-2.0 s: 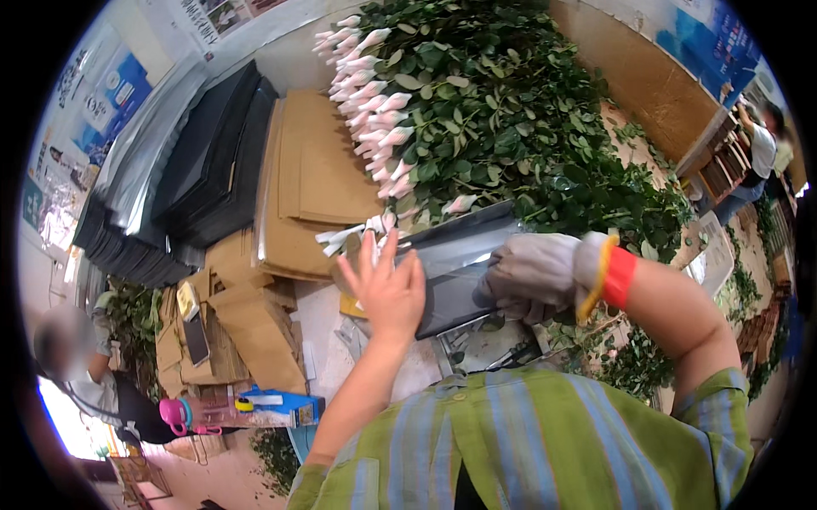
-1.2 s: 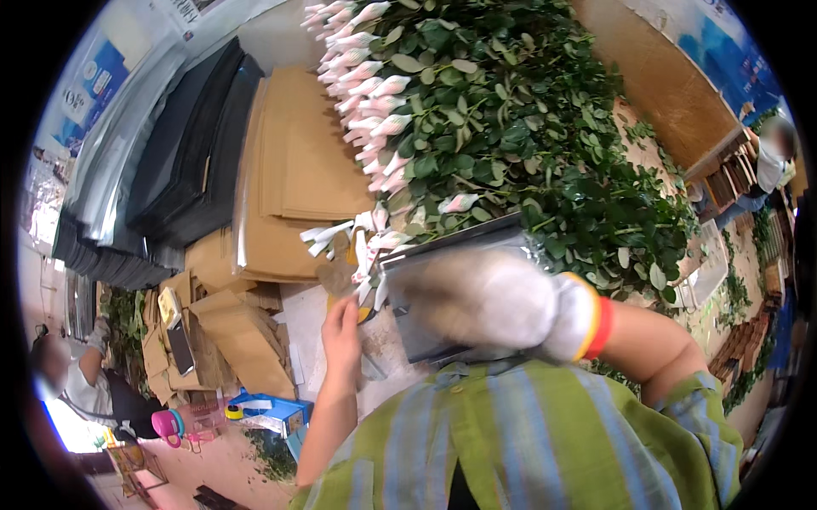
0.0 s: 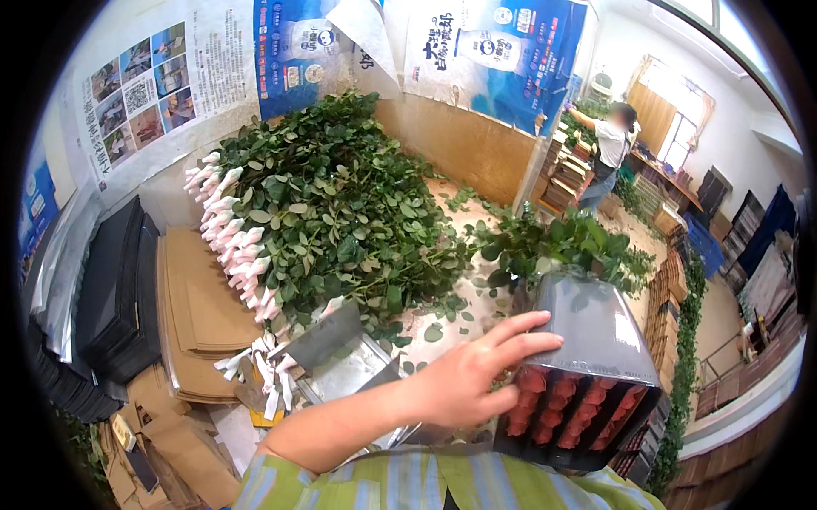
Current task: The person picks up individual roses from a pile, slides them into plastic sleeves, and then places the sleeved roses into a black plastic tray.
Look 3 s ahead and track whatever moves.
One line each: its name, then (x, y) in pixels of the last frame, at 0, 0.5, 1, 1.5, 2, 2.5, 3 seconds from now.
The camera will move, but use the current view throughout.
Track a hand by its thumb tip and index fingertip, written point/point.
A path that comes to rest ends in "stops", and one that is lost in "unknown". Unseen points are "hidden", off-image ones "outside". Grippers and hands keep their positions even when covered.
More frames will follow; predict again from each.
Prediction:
rose bouquet in black wrap: (581, 338) (663, 376) (666, 383) (668, 391) (671, 400) (625, 509) outside
pink long-stem rose: (334, 305) (334, 305) (391, 309) (273, 288) hidden hidden hidden
left hand: (504, 387)/(554, 338) (635, 434)/(673, 377) (431, 308)/(428, 307) (331, 272)/(329, 272) (639, 381)/(663, 344) (627, 464)/(638, 467) outside
right hand: (550, 378)/(555, 360) (612, 390)/(612, 373) unknown

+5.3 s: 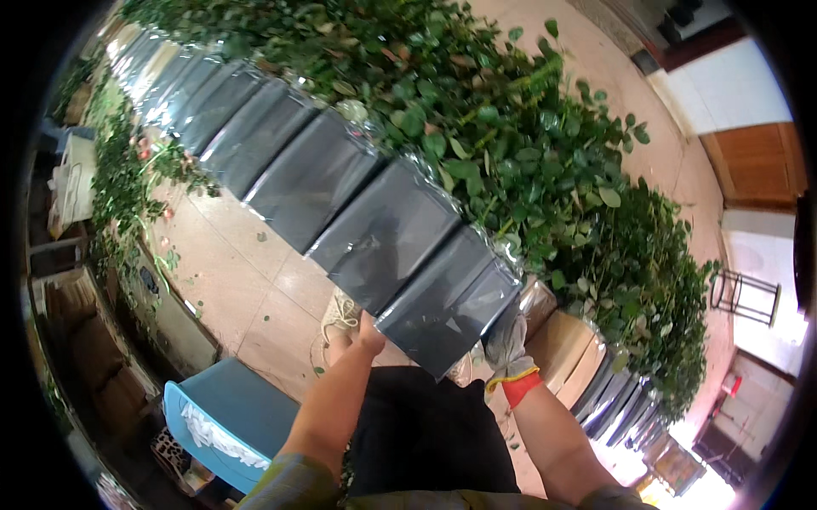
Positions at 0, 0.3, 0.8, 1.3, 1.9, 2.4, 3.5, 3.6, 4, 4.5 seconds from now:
small brown cardboard piece: hidden hidden hidden hidden outside outside hidden hidden hidden (98, 446)
left hand: (384, 307)/(391, 300) (372, 349)/(368, 345) (259, 413)/(267, 417) (250, 415)/(255, 413) (135, 485)/(140, 489) (179, 497)/outside (125, 495)/(128, 489) unknown
right hand: (514, 299)/(501, 288) (523, 284)/(514, 283) (291, 188)/(304, 202) (63, 218)/(74, 220) (70, 395)/(77, 396) unknown

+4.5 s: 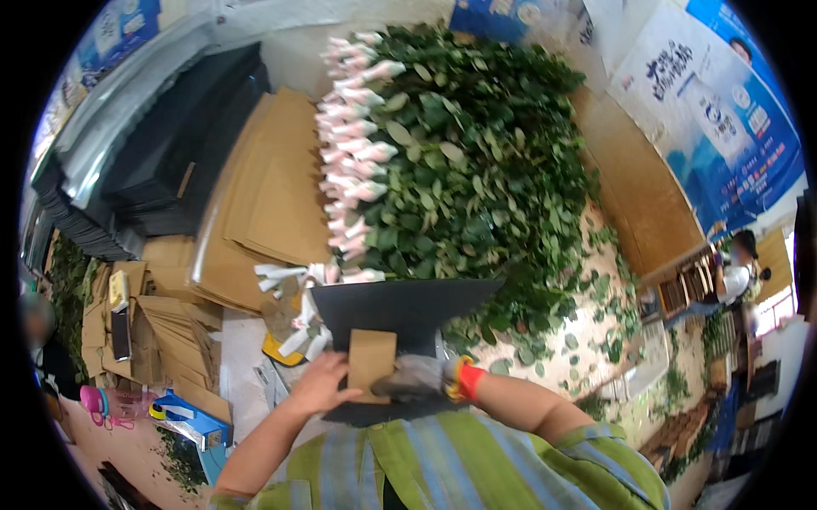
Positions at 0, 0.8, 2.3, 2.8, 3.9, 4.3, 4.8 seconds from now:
black corrugated wrapping sheet: (396, 319) (406, 370) (402, 372) (383, 327) (387, 327) (382, 322) (390, 317)
pink long-stem rose: hidden hidden hidden hidden hidden (450, 262) (436, 231)
left hand: (359, 395)/(353, 369) (354, 393)/(358, 366) (358, 412)/(373, 402) (340, 401)/(353, 394) (340, 394)/(353, 382) (342, 386)/(350, 377) (347, 375)/(355, 368)
right hand: (382, 391)/(387, 395) (398, 380)/(405, 381) (421, 317)/(405, 302) (456, 252)/(452, 242) (474, 281)/(473, 272) (499, 262)/(499, 246) (510, 227)/(509, 199)

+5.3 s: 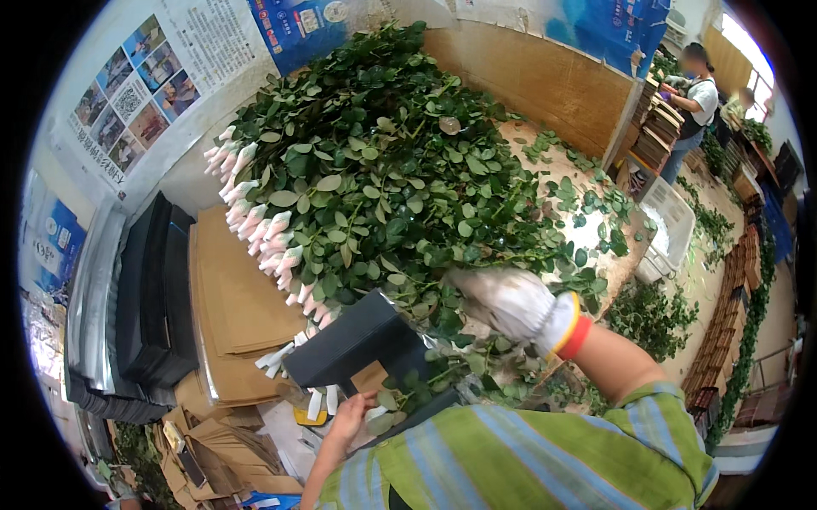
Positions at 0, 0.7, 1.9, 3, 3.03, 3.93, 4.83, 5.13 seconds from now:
pink long-stem rose: (421, 389) (416, 394) (415, 377) (411, 386) (411, 386) (401, 409) hidden hidden
pink long-stem rose: hidden hidden (389, 263) (305, 297) (312, 295) (408, 380) (396, 410) (392, 397)
pink long-stem rose: hidden hidden hidden hidden hidden hidden (418, 353) (402, 370)
left hand: (362, 397)/(373, 393) (382, 427)/(382, 403) (387, 404)/(387, 390) (384, 409)/(376, 392) (384, 409)/(376, 391) (392, 421)/(393, 403) (398, 421)/(389, 390) (402, 422)/(388, 390)
right hand: (477, 315)/(459, 282) (433, 260)/(410, 247) (427, 253)/(413, 250) (372, 251)/(359, 245) (384, 253)/(372, 247) (403, 257)/(400, 247) (448, 333)/(440, 333) (436, 358)/(424, 354)

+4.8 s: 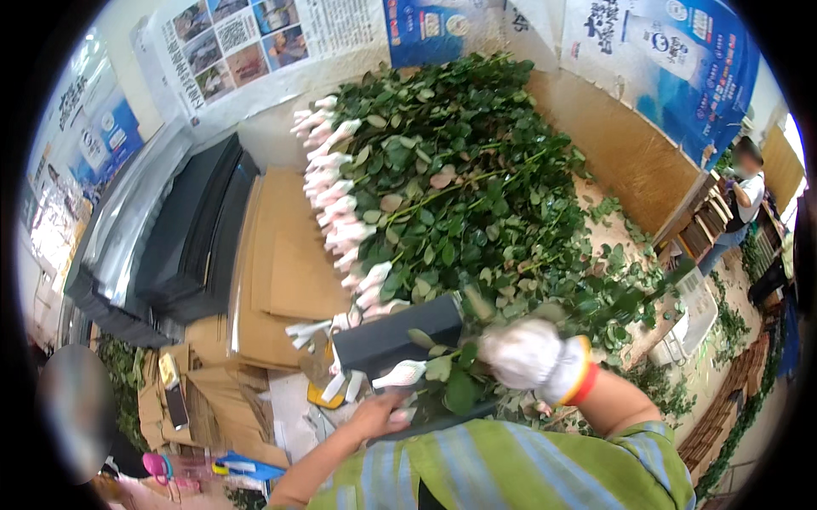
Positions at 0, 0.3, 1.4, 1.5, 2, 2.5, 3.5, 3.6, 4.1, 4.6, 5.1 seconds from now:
pink long-stem rose: (408, 414) (410, 401) hidden hidden hidden hidden hidden hidden (395, 405) stops
pink long-stem rose: (466, 363) (429, 378) (396, 393) (399, 390) (399, 384) (402, 384) (419, 389) (413, 388) (407, 388) stops
pink long-stem rose: hidden hidden (380, 254) (384, 263) (399, 241) (422, 162) (437, 408) (437, 408) (437, 408) (435, 409) (431, 412)
white mesh bud sleeve: (401, 374) (396, 382) hidden hidden hidden hidden (415, 391) (410, 391) (328, 408) hidden hidden
white mesh bud sleeve: hidden hidden hidden hidden hidden hidden hidden hidden hidden (411, 427) (325, 428)
white mesh bud sleeve: hidden hidden hidden hidden (374, 257) (403, 155) (416, 412) stops
left hand: (405, 426)/(406, 394) (410, 428)/(407, 394) (398, 419)/(403, 396) (397, 414)/(408, 395) (398, 421)/(405, 389) (400, 421)/(406, 389) (417, 404)/(411, 378) (414, 402)/(403, 387) (316, 414)/(313, 411) (404, 429)/(400, 434) (335, 446)/(317, 447)
right hand: (498, 352)/(492, 351) (467, 375)/(458, 369) (400, 257)/(394, 253) (409, 259)/(400, 254) (425, 246)/(423, 228) (448, 183)/(430, 161) (454, 388)/(418, 377) (453, 400)/(421, 387) (448, 399)/(428, 389) (455, 399)/(430, 389) (448, 406)/(426, 389)

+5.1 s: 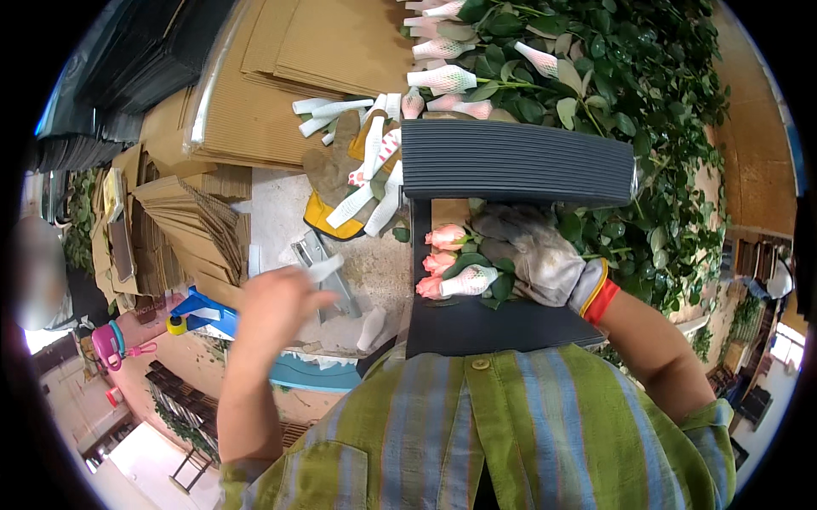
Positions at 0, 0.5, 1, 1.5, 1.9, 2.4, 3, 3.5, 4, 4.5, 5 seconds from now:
pink long-stem rose: (430, 288) (430, 288) (430, 288) (433, 285) (448, 284) hidden hidden hidden hidden hidden hidden
pink long-stem rose: (440, 263) (440, 263) (440, 263) (445, 266) (458, 271) hidden hidden hidden hidden hidden hidden
pink long-stem rose: (449, 237) (449, 236) (448, 237) (444, 236) (454, 229) (452, 246) (445, 221) (430, 246) (430, 238) hidden hidden
pink long-stem rose: (476, 279) (474, 280) (470, 282) (499, 281) (493, 238) (467, 287) (441, 274) (425, 269) (427, 262) (436, 275) (448, 281)
pink long-stem rose: (564, 79) (564, 79) (564, 79) (564, 79) (564, 79) (564, 79) (564, 79) (564, 79) (633, 158) (506, 234) (476, 244)
white mesh bud sleeve: (467, 282) (467, 282) (334, 277) hidden hidden hidden hidden hidden hidden hidden hidden
left hand: (332, 301)/(306, 297) (357, 295)/(344, 279) (327, 308)/(319, 275) (429, 298)/(447, 254) (446, 297)/(453, 261) (438, 295)/(450, 266) (438, 276)/(454, 243) (425, 253)/(441, 221) (428, 249)/(439, 214) (444, 246)/(456, 217) (451, 252)/(459, 226)
right hand: (502, 281)/(483, 246) (503, 275)/(488, 253) (507, 277)/(488, 252) (552, 271)/(521, 251) (547, 254)/(528, 230) (513, 280)/(485, 269) (495, 229)/(488, 215) (560, 261)/(561, 223) (681, 234)/(683, 221) (632, 240)/(631, 218) (617, 247)/(621, 235)

